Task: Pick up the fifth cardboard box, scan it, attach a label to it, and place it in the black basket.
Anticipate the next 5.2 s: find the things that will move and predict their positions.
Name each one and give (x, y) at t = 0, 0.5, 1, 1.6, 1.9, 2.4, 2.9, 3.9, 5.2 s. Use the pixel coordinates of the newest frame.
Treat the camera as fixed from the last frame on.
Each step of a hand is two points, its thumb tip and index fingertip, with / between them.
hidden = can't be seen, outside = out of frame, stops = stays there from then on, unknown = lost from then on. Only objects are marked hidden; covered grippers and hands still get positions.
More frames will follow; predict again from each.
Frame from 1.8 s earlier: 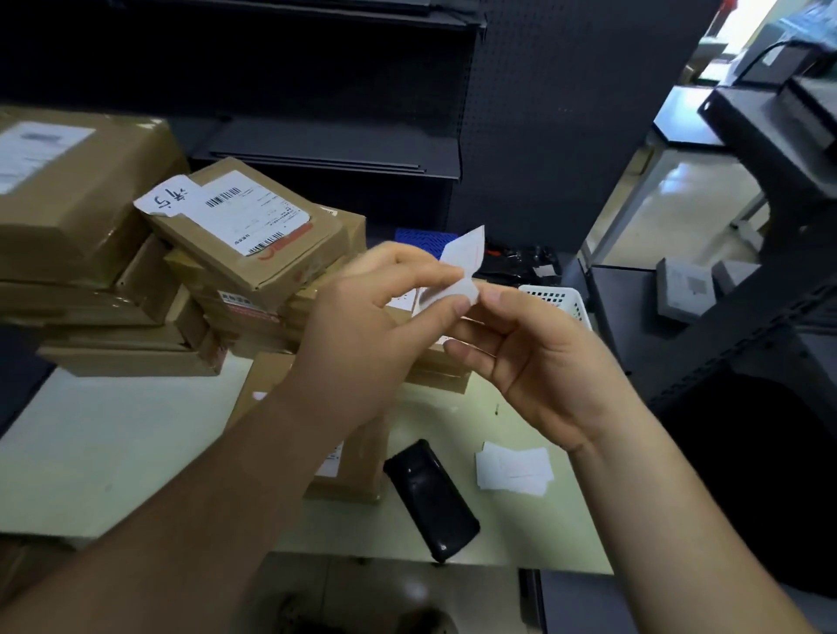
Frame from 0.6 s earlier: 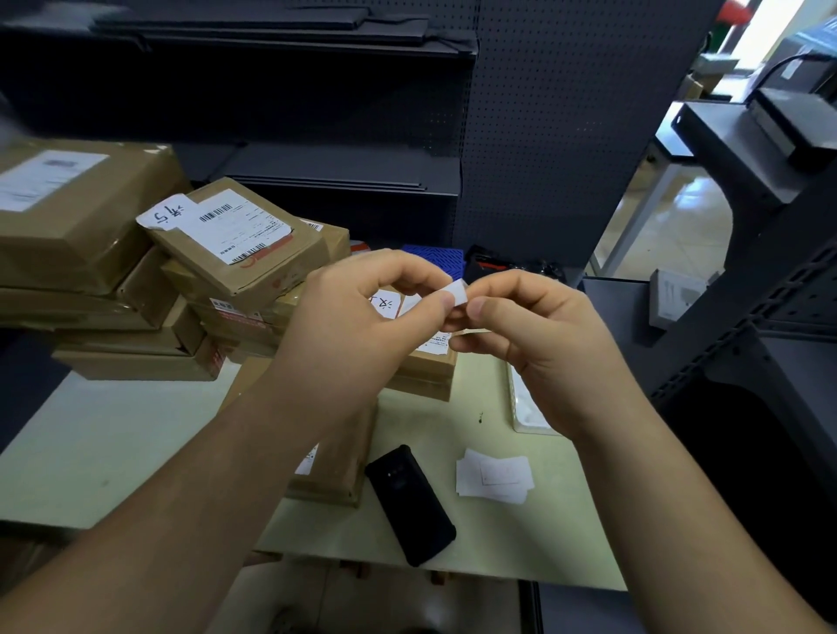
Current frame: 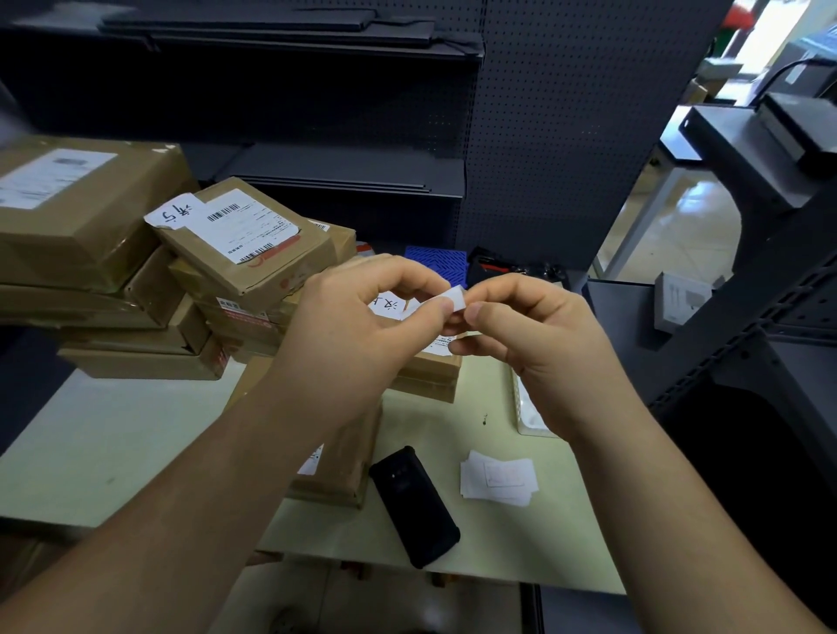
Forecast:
white adhesive label: (452, 298) (456, 302) (465, 306) (484, 291) (493, 294) (498, 304) (456, 351) (308, 385) (226, 391)
translucent label backing paper: hidden hidden hidden hidden hidden (505, 340) (548, 390) (541, 404) (541, 404)
left hand: (443, 296)/(449, 289) (452, 299)/(458, 295) (459, 307)/(463, 296) (463, 323)/(463, 315) (475, 307)/(479, 315) (494, 324)/(500, 334) (430, 342)/(441, 338) (287, 386)/(290, 385) (212, 385)/(214, 387)
right hand: (465, 312)/(454, 312) (474, 316)/(459, 316) (475, 319)/(465, 320) (471, 326)/(464, 329) (483, 325)/(481, 329) (514, 339)/(512, 340) (567, 389)/(559, 380) (343, 383)/(332, 379) (277, 389)/(282, 395)

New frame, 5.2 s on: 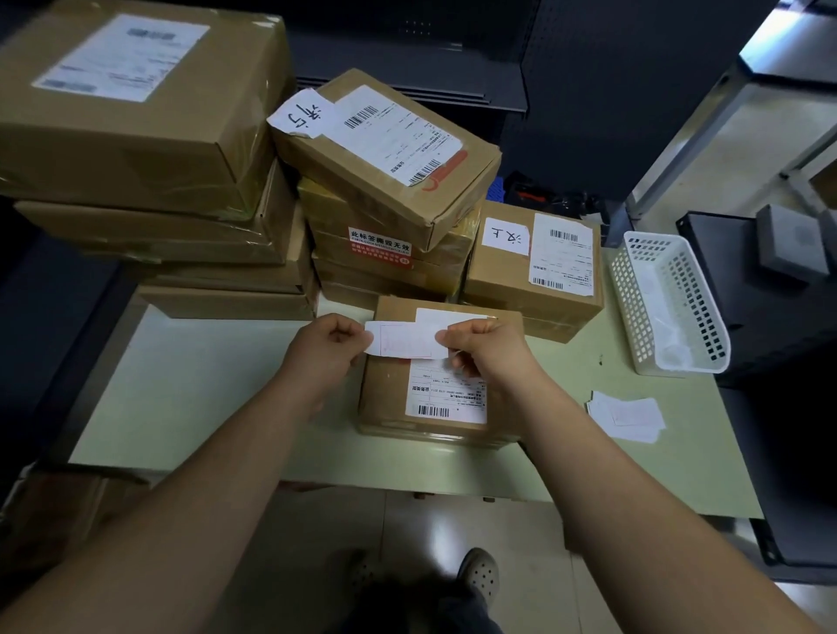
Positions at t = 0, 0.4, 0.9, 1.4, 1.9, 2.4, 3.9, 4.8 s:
cardboard box with red print: (435, 379) (435, 379) (435, 379) (435, 379) (435, 379) (435, 379) (310, 530) hidden
white adhesive label: (407, 340) (479, 332) (502, 320) (498, 321) (488, 319) (490, 321) outside outside
left hand: (365, 331)/(364, 333) (447, 323)/(444, 329) (471, 306)/(470, 313) (465, 306)/(466, 314) (466, 320)/(466, 309) (466, 317)/(460, 296) outside/(123, 562) unknown
right hand: (438, 335)/(440, 341) (515, 331)/(515, 337) (530, 320)/(532, 324) (525, 319)/(527, 325) (512, 326)/(508, 312) (513, 338)/(508, 315) (423, 573)/(428, 459) unknown

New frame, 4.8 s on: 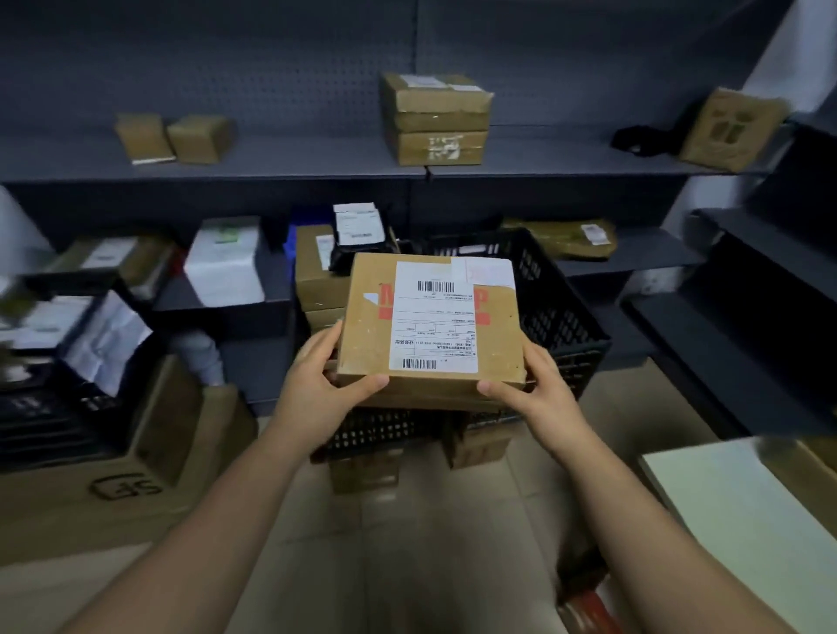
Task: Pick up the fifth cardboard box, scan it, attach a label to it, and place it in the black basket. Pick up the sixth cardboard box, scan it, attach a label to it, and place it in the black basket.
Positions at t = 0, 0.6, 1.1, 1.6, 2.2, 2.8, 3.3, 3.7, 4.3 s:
cardboard box with red print: (432, 324) (373, 290) (375, 323) (372, 356) (368, 372) (367, 369) (371, 355) (371, 355) hidden
left hand: (380, 373)/(344, 314) (353, 331)/(314, 304) (351, 350)/(332, 341) (344, 378)/(329, 356) (339, 385)/(326, 370) (350, 366)/(344, 365) (378, 303)/(372, 285) (603, 343)/(609, 312) outside
right hand: (480, 384)/(502, 328) (410, 311)/(420, 286) (402, 334)/(411, 327) (402, 362)/(416, 356) (402, 376)/(401, 361) (395, 375)/(399, 365) (423, 309)/(431, 292) (686, 400)/(709, 376) unknown

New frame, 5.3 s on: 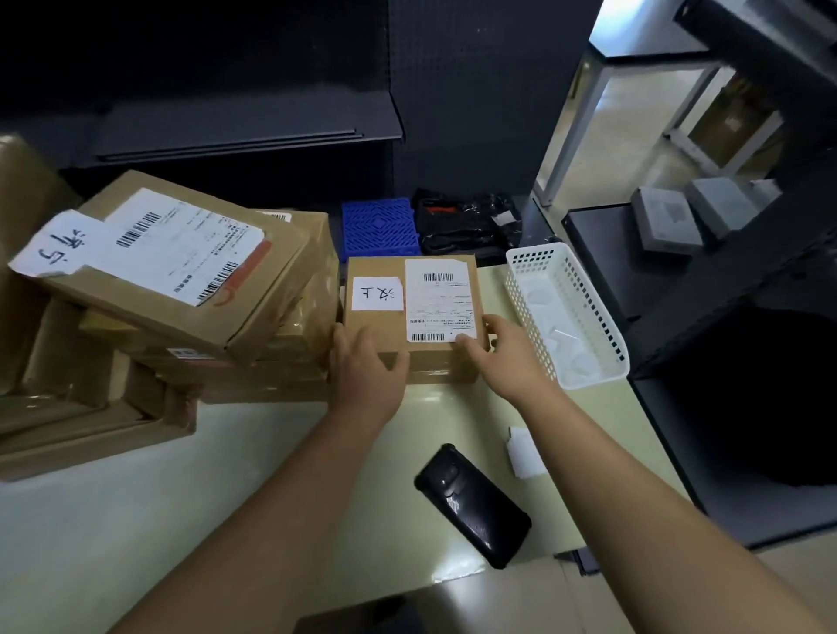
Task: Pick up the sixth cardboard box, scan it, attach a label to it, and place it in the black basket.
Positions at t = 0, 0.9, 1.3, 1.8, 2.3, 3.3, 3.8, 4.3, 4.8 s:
cardboard box with handwritten tag: (412, 311) (410, 414) (295, 501) (301, 499) (294, 517) (323, 500) stops
black handheld scanner phone: (473, 505) (473, 505) (473, 505) (473, 505) (473, 505) (456, 491) (471, 493) (445, 601) (451, 468)
left hand: (401, 349)/(368, 325) (394, 534)/(344, 485) outside/(204, 595) (232, 603)/(202, 549) (255, 627)/(238, 548) (349, 567)/(273, 513) (326, 572)/(274, 550) (282, 608)/(257, 571) (367, 512)/(347, 478)
right hand: (454, 336)/(480, 320) (506, 493)/(523, 441) (363, 571)/(371, 502) (326, 575)/(367, 491) (364, 556)/(393, 533) (455, 534)/(464, 471) (486, 540)/(459, 454) outside/(420, 535) (448, 508)/(456, 445)

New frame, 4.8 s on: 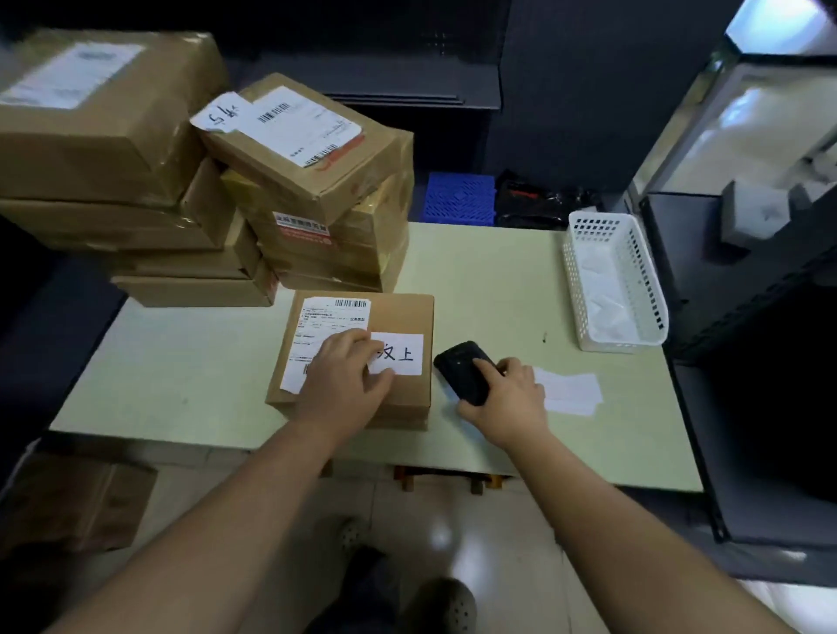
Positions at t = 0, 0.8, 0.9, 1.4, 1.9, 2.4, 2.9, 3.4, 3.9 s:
black handheld scanner phone: (468, 373) (478, 397) stops
white adhesive label: (569, 392) (578, 385) (589, 380) (518, 324) (335, 270) (304, 219) (307, 201) (329, 192) (317, 147)
left hand: (390, 366)/(381, 342) (441, 337)/(423, 317) (443, 338)/(426, 314) (452, 318)/(436, 285) (329, 270)/(315, 235) (304, 219)/(295, 198) (350, 231)/(341, 203) (370, 210)/(381, 184) (372, 179)/(384, 153)
right hand: (457, 401)/(478, 359) (587, 384)/(592, 384) (597, 382)/(596, 385) (517, 325)/(516, 319) (398, 266)/(384, 264) (379, 233)/(369, 237) (359, 227)/(357, 213) (386, 210)/(373, 207) (386, 176)/(367, 168)

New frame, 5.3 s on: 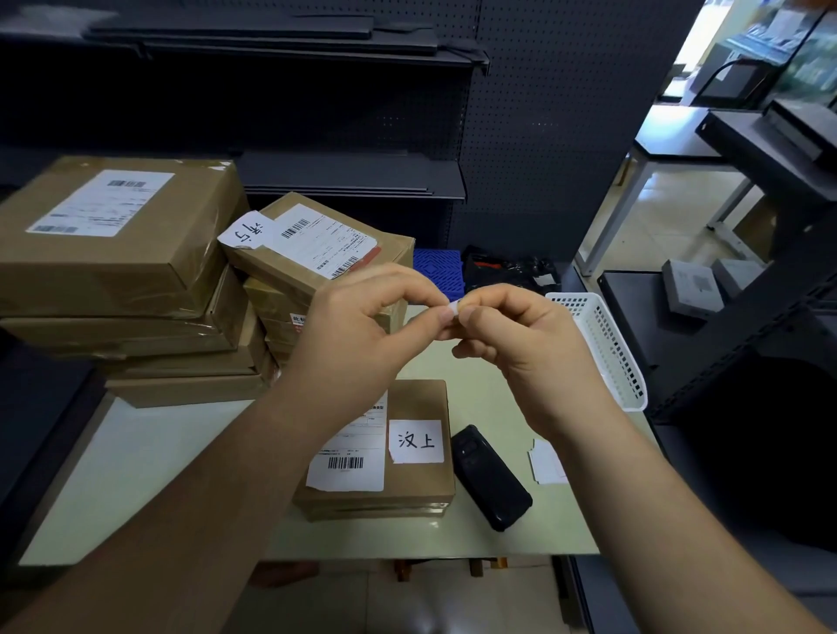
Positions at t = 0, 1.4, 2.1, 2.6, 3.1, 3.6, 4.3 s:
white adhesive label: (452, 309) (475, 277) (488, 266) (486, 261) (422, 239) (518, 257) (524, 339)
translucent label backing paper: hidden hidden hidden hidden (450, 288) (534, 302) (598, 376)
left hand: (441, 309)/(444, 307) (447, 301)/(449, 301) (454, 308)/(457, 304) (443, 301)/(448, 295) (431, 276)/(439, 285) (503, 283)/(511, 294) (502, 333)/(513, 333)
right hand: (462, 315)/(451, 317) (460, 308)/(457, 309) (460, 312)/(454, 313) (454, 306)/(448, 307) (463, 298)/(456, 292) (544, 303)/(547, 307) (609, 362)/(603, 356)

